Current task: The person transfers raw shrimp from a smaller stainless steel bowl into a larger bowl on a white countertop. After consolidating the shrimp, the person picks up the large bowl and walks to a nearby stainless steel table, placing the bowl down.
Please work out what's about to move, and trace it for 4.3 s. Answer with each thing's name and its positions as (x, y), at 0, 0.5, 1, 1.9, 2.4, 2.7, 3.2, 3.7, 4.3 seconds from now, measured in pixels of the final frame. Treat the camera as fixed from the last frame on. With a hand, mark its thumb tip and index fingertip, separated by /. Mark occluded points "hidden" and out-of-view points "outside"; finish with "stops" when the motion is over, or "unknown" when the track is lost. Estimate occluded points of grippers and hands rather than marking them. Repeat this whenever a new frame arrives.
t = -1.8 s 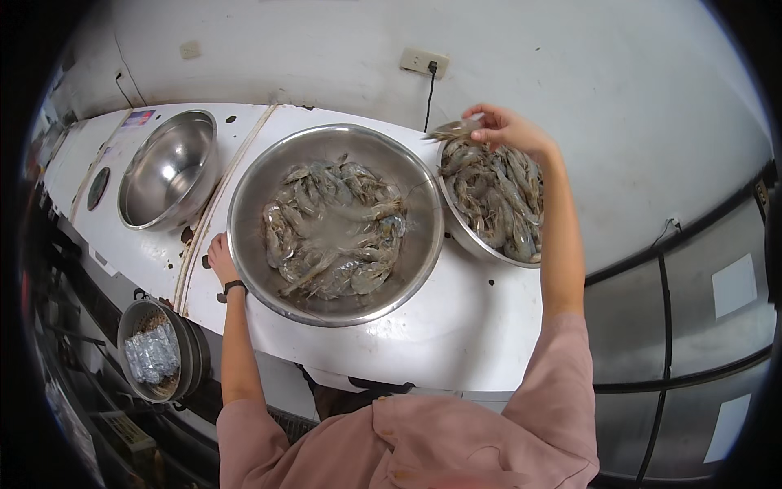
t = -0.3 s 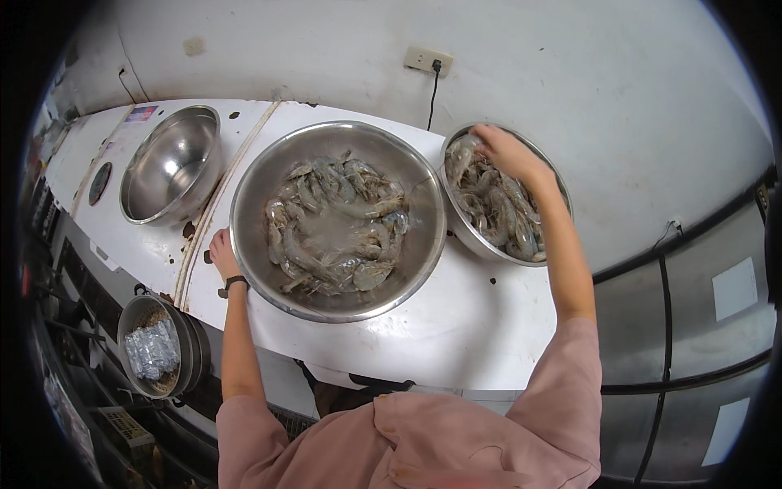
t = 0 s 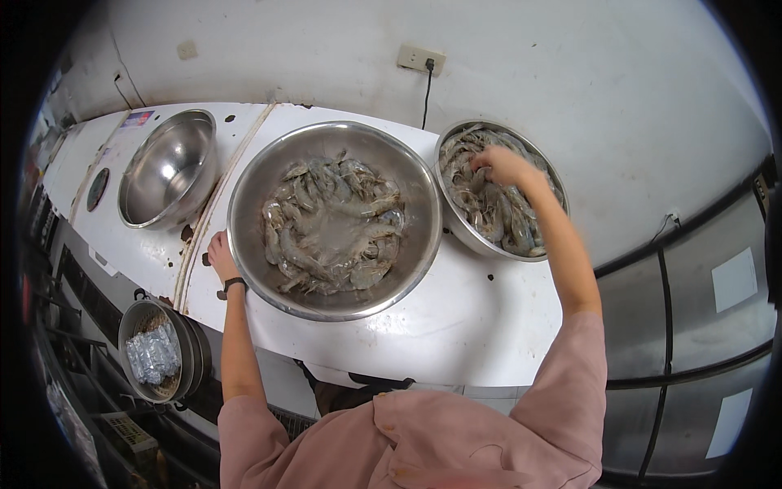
raw grey shrimp: (478, 178) (467, 133) hidden hidden hidden hidden hidden hidden hidden
raw grey shrimp: hidden hidden hidden hidden hidden hidden (503, 187) (510, 142) hidden
right hand: (487, 177)/(472, 166) (484, 146)/(476, 135) (445, 180)/(451, 160) (498, 182)/(489, 171) (507, 215)/(490, 206) (500, 218)/(493, 207) (501, 196)/(510, 193) (502, 158)/(500, 149) (518, 239)/(527, 224)

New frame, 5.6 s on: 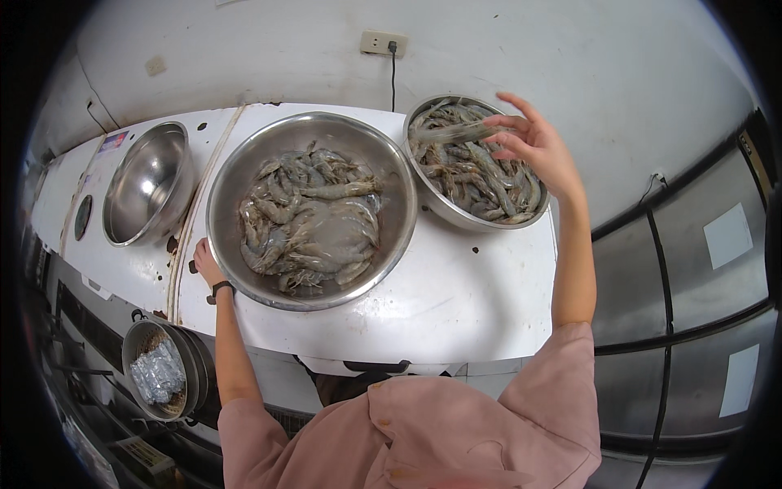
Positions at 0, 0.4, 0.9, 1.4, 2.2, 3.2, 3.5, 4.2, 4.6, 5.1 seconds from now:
right hand: (510, 133)/(502, 113) (501, 199)/(503, 184) (486, 136)/(479, 114) (494, 157)/(494, 140) (491, 180)/(494, 172) (468, 150)/(460, 136) (482, 153)/(480, 140) (474, 156)/(468, 145) (475, 162)/(473, 149) (496, 140)/(498, 133)

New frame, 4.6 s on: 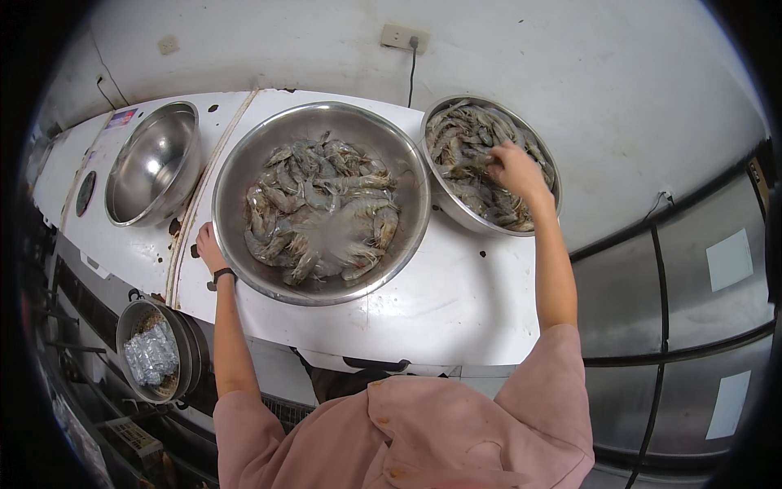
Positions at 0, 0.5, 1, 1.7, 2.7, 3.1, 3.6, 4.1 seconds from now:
raw grey shrimp: hidden (505, 141) (475, 118) hidden hidden hidden hidden hidden
right hand: (490, 166)/(489, 153) (511, 145)/(514, 138) (494, 115)/(486, 109) (487, 130)/(481, 117) (481, 157)/(476, 142) (460, 175)/(458, 170) (458, 155)/(458, 161) (473, 199)/(469, 183)

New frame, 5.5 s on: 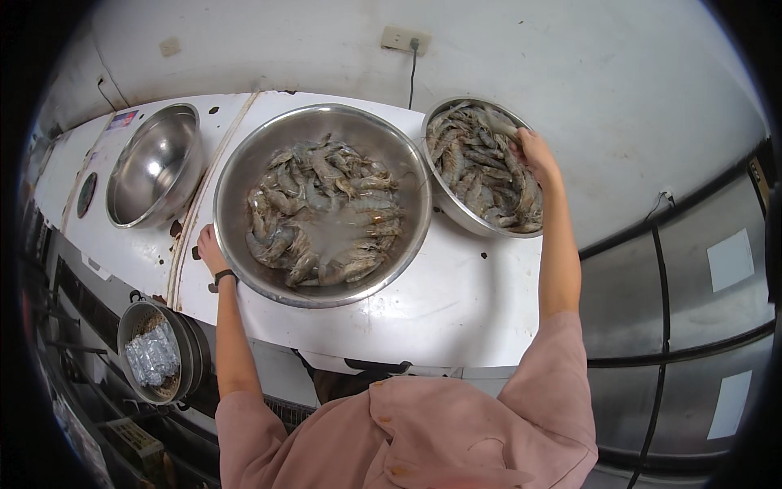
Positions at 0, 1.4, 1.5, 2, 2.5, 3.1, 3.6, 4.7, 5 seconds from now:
raw grey shrimp: hidden (516, 171) (489, 169) (380, 172) (380, 172) (380, 172) hidden hidden hidden
raw grey shrimp: hidden hidden hidden (491, 208) (482, 175) hidden hidden hidden hidden
right hand: (511, 130)/(506, 137) (514, 173)/(516, 153) (502, 158)/(497, 139) (490, 224)/(488, 208) (499, 172)/(498, 159) (484, 186)/(488, 175) (530, 200)/(536, 195) (509, 156)/(509, 153) (517, 158)/(520, 142)

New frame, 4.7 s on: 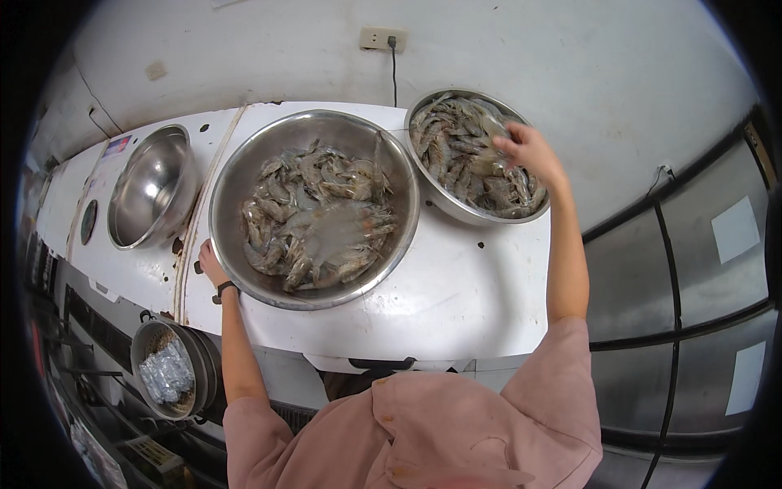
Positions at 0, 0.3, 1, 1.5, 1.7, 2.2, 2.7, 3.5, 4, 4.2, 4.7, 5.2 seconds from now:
raw grey shrimp: hidden hidden hidden hidden hidden hidden hidden hidden (526, 173) (494, 156) hidden hidden
right hand: (494, 142)/(495, 140) (505, 145)/(507, 128) (514, 117)/(511, 107) (518, 190)/(522, 181) (516, 189)/(520, 178) (504, 161)/(506, 147) (533, 178)/(536, 162) (506, 128)/(502, 112) (525, 175)/(528, 160) (516, 145)/(506, 123) (526, 185)/(531, 176) (529, 142)/(528, 130)

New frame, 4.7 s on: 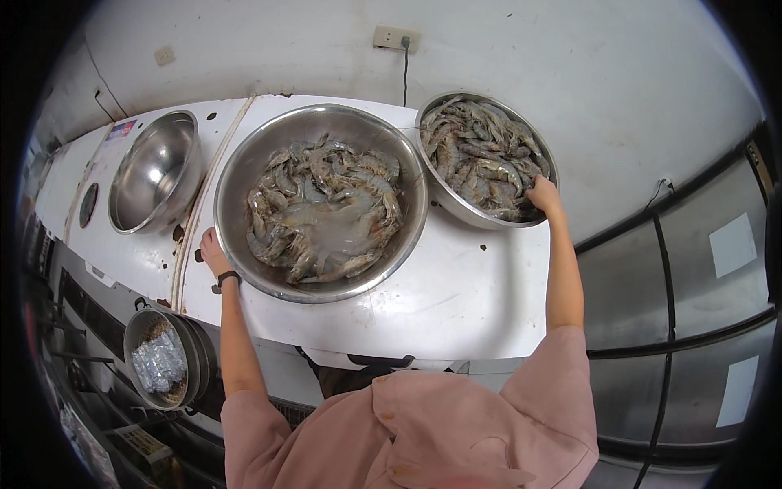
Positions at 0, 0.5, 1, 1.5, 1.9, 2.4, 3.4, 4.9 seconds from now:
raw grey shrimp: hidden hidden hidden (512, 171) (454, 113) (345, 168) hidden hidden
right hand: (530, 191)/(535, 183) (535, 148)/(534, 137) (508, 146)/(511, 135) (508, 176)/(513, 163) (486, 119)/(477, 114) (492, 159)/(497, 154) (485, 147)/(486, 136) (478, 189)/(481, 177)

